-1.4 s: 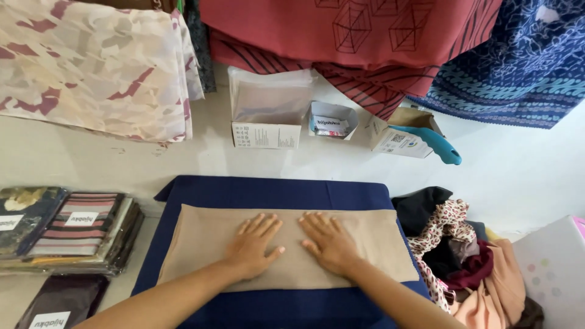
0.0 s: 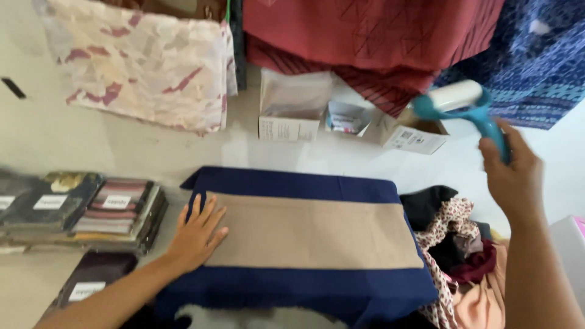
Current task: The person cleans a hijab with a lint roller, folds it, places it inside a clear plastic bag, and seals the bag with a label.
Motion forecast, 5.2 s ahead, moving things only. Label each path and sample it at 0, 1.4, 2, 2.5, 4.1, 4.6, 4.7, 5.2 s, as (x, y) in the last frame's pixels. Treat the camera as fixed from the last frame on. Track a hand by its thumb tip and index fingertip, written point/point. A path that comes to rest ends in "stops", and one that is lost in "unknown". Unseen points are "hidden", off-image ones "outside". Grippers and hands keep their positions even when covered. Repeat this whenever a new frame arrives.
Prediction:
teal lint roller: (466, 110) (359, 216) (387, 214) (386, 200) (248, 232) (340, 229) (356, 229) (431, 226)
left hand: (225, 231)/(221, 206) (253, 233)/(247, 215) (243, 229)/(237, 202) (243, 218)/(234, 198) (225, 220)/(227, 204) (233, 223)/(232, 204) (233, 222)/(233, 203) (227, 225)/(228, 206)
right hand: (479, 144)/(488, 125) (385, 218)/(371, 206) (407, 211)/(391, 205) (413, 199)/(397, 192) (271, 229)/(253, 222) unknown

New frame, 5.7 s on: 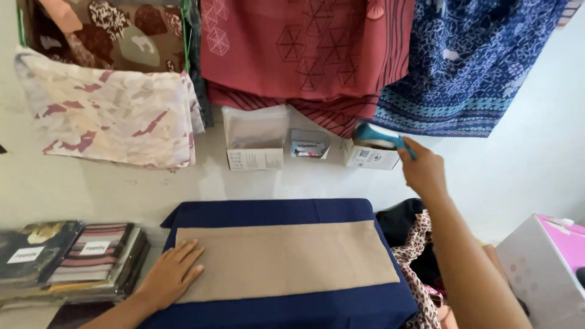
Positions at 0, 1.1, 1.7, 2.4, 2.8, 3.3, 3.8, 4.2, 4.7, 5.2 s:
beige hijab: (283, 260) (271, 256) (271, 254) (334, 256) (334, 258) (341, 260) stops
teal lint roller: (384, 138) (391, 155) stops
left hand: (200, 267)/(200, 247) (191, 255)/(178, 232) (202, 240)/(204, 216) (369, 228)/(354, 201) (377, 254)/(371, 221) (340, 244)/(346, 234) (338, 266)/(339, 241) (340, 272)/(339, 245) (323, 275)/(326, 252) (297, 285)/(280, 280)
right hand: (401, 152)/(403, 142) (293, 302)/(277, 249) (294, 296)/(266, 237) (361, 207)/(354, 213) (368, 222)/(361, 228) (376, 246)/(377, 229) (376, 235)/(382, 218) (364, 227)/(360, 211) (353, 241)/(360, 222) (287, 237)/(282, 220)

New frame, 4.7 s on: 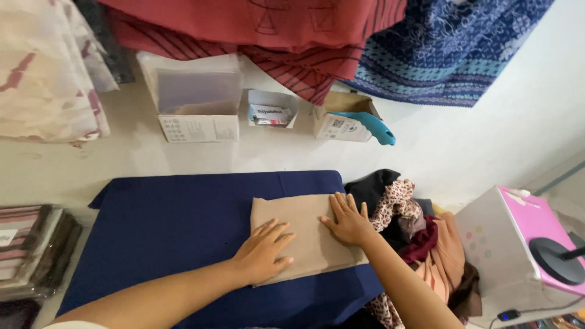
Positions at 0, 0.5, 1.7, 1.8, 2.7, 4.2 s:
beige hijab: (306, 238) (308, 241) (258, 253) (253, 247) (234, 264) (235, 263)
teal lint roller: (370, 125) (370, 125) (370, 125) (370, 125) (370, 125) (347, 113)
left hand: (290, 259)/(293, 233) (260, 274)/(240, 269) (186, 174)/(188, 163) (186, 172)/(186, 163) (182, 322)/(189, 317) (228, 293)/(236, 255)
right hand: (323, 216)/(331, 195) (248, 217)/(242, 197) (301, 173)/(300, 154) (293, 174)/(294, 165) (270, 315)/(274, 302) (361, 118)/(368, 116)

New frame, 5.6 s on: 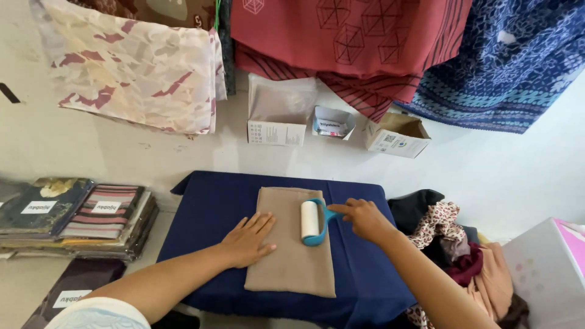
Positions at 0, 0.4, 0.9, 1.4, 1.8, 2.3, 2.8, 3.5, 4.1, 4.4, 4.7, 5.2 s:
beige hijab: (290, 242) (290, 242) (290, 242) (290, 242) (290, 242) (290, 242) (290, 242) (289, 239) (288, 210) (290, 207) (288, 204) (288, 209)
teal lint roller: (318, 219) (318, 201) (315, 206) (286, 235) (315, 250) (398, 144) (412, 141) (418, 139) stops
left hand: (273, 246)/(273, 219) (276, 231)/(274, 217) (265, 223)/(265, 206) (267, 225)/(272, 211) (263, 283)/(266, 235) (261, 268)/(270, 227) (265, 226)/(274, 217) (256, 287)/(274, 260) (257, 196)/(259, 208) (268, 178)/(255, 182) (263, 186)/(259, 176) (268, 190)/(255, 187)
right hand: (344, 216)/(328, 207) (348, 202)/(332, 192) (340, 205)/(325, 196) (320, 226)/(300, 218) (346, 247)/(326, 240) (421, 181)/(417, 154) (425, 153)/(434, 139) (327, 305)/(301, 249) (318, 224)/(326, 233) (316, 196)/(320, 205) (316, 195)/(322, 202) (305, 199)/(320, 200)

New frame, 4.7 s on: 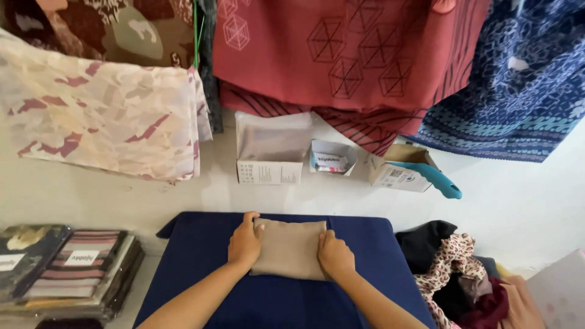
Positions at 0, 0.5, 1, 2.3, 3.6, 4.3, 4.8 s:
beige hijab: (290, 249) (289, 254) (300, 257) (300, 275) (306, 312) (357, 287) (358, 280)
left hand: (260, 230)/(256, 219) (266, 233)/(252, 229) (273, 258)/(266, 241) (274, 259)/(267, 266) (284, 269)/(286, 266) (272, 148)/(267, 108) (258, 117)/(256, 114)
right hand: (320, 237)/(327, 244) (308, 241)/(325, 240) (332, 266)/(328, 252) (332, 263)/(335, 272) (303, 317)/(285, 287) (361, 298)/(339, 273) (361, 300)/(345, 273)

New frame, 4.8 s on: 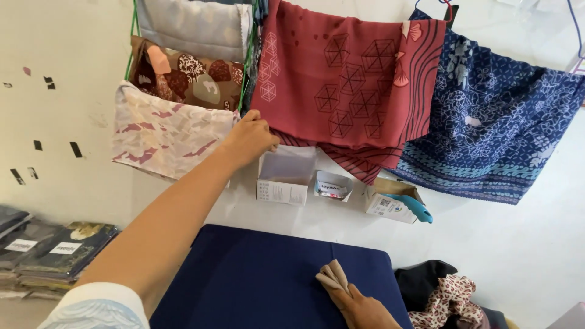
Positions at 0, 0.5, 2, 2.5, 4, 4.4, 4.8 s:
beige hijab: (340, 288) (340, 287) (343, 295) (344, 295) (315, 313) (322, 316) (323, 316)
clear plastic bag: (285, 157) (305, 228) (280, 314) (267, 300) (240, 296) (244, 290) (251, 291)
left hand: (271, 145)/(269, 144) (292, 244)/(285, 243) (250, 280)/(250, 278) (244, 262)/(249, 263) (267, 307)/(264, 303) (266, 295)/(266, 295) (269, 290)/(269, 289)
right hand: (342, 308)/(330, 282) (342, 301)/(331, 283) (347, 302)/(334, 285) (347, 302)/(335, 285) (327, 319)/(307, 306) (330, 323)/(310, 314) (331, 320)/(312, 315)

